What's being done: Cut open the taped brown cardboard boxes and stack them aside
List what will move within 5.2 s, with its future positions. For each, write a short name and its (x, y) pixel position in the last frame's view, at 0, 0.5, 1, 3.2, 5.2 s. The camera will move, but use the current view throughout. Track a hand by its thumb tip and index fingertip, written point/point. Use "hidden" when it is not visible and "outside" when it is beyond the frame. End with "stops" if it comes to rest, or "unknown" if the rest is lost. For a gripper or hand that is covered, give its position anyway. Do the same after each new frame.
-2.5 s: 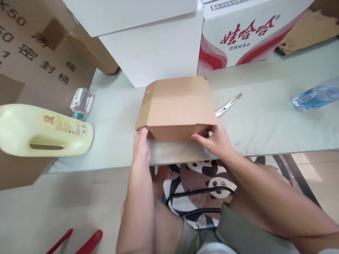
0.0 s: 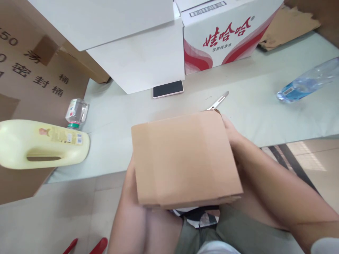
brown cardboard box: (184, 159) (171, 142) (169, 138) (288, 31) (288, 31)
brown cardboard box: (87, 64) (87, 64) (87, 64) (87, 64) (134, 118)
right hand: (199, 123)/(204, 123) (203, 115)/(195, 124) (191, 125)/(195, 125) outside/(332, 26) (136, 119)/(130, 101)

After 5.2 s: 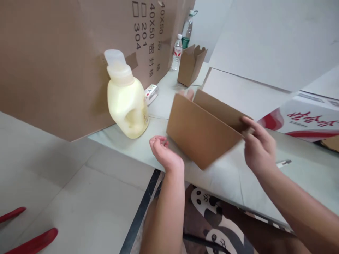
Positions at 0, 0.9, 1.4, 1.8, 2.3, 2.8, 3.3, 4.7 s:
brown cardboard box: (208, 128) (301, 163) (326, 154) (298, 147) (288, 141) (314, 146) outside (314, 135)
white utility knife: (283, 164) (283, 164) (283, 164) (283, 164) (276, 164) (304, 169) (327, 173) (325, 173)
left hand: (159, 138)/(163, 139) (223, 139)/(222, 136) (241, 157)/(227, 128) (235, 150)/(212, 122) (235, 141)/(207, 117) (249, 145)/(230, 124) (241, 136)/(234, 138) (234, 146)/(233, 140)
right hand: (256, 140)/(252, 123) (286, 160)/(275, 151) (279, 162)/(268, 151) (272, 162)/(261, 152) (282, 175)/(279, 169) (299, 184)/(294, 173) (311, 181)/(311, 174) (306, 196)/outside

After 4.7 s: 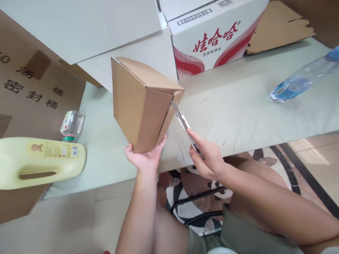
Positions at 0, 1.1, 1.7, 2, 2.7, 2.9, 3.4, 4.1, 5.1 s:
brown cardboard box: (144, 102) (145, 102) (144, 112) (140, 111) (165, 118) (163, 120) (168, 116) (151, 120) (156, 115)
white utility knife: (185, 126) (185, 126) (183, 132) (197, 113) (203, 115) stops
left hand: (133, 140)/(139, 130) (132, 143)/(137, 131) (124, 143)/(134, 134) (115, 142)/(127, 135) (153, 143)/(143, 136) (151, 139)/(142, 137) (153, 143)/(145, 138) unknown
right hand: (193, 150)/(188, 126) (190, 148)/(185, 125) (189, 150)/(179, 131) (198, 130)/(193, 116) (189, 135)/(191, 109) (182, 142)/(189, 110) (189, 132)/(197, 108) (192, 142)/(181, 124) (182, 139)/(176, 127)

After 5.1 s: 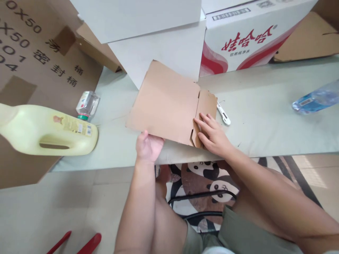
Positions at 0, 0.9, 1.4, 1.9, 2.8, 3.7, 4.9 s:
brown cardboard box: (172, 107) (209, 98) outside (311, 40) stops
brown cardboard box: (99, 49) (99, 49) (99, 49) (99, 49) (99, 49) (99, 49) (85, 76)
left hand: (150, 128)/(153, 117) (127, 125)/(143, 123) (145, 123)/(158, 125) (158, 116)/(169, 120) (120, 139)/(117, 141) (98, 130)/(108, 124) (54, 167)/(64, 163)
right hand: (198, 133)/(193, 121) (241, 120)/(224, 118) outside outside (160, 80)/(155, 80) (118, 87)/(119, 80) (67, 61)/(74, 60)

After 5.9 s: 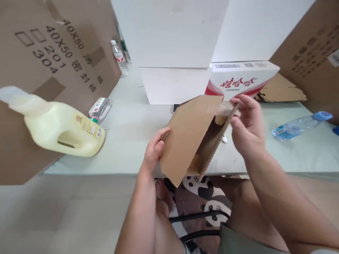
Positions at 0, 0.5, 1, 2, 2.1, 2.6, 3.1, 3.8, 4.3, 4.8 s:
brown cardboard box: (195, 138) (213, 136) (195, 126) (194, 115) (194, 115) (194, 115) (194, 116) (192, 116) (193, 109) (186, 120)
left hand: (162, 139)/(170, 130) (208, 152)/(192, 135) (194, 155)/(184, 130) (189, 149)/(179, 124) stops

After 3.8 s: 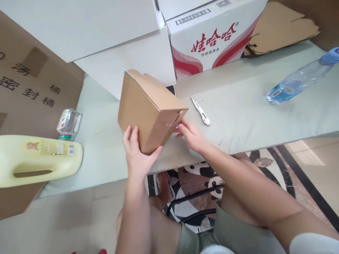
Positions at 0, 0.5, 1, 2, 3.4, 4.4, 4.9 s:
brown cardboard box: (150, 111) (125, 110) (146, 117) (146, 131) (154, 163) (150, 164) (151, 167)
white utility knife: (201, 112) (201, 112) (201, 112) (201, 112) (201, 112) (204, 102) hidden
right hand: (177, 123)/(169, 116) (171, 160)/(156, 129) (174, 126)/(168, 118) (186, 138)/(168, 120) (196, 162)/(178, 146) (203, 115)/(198, 105) unknown

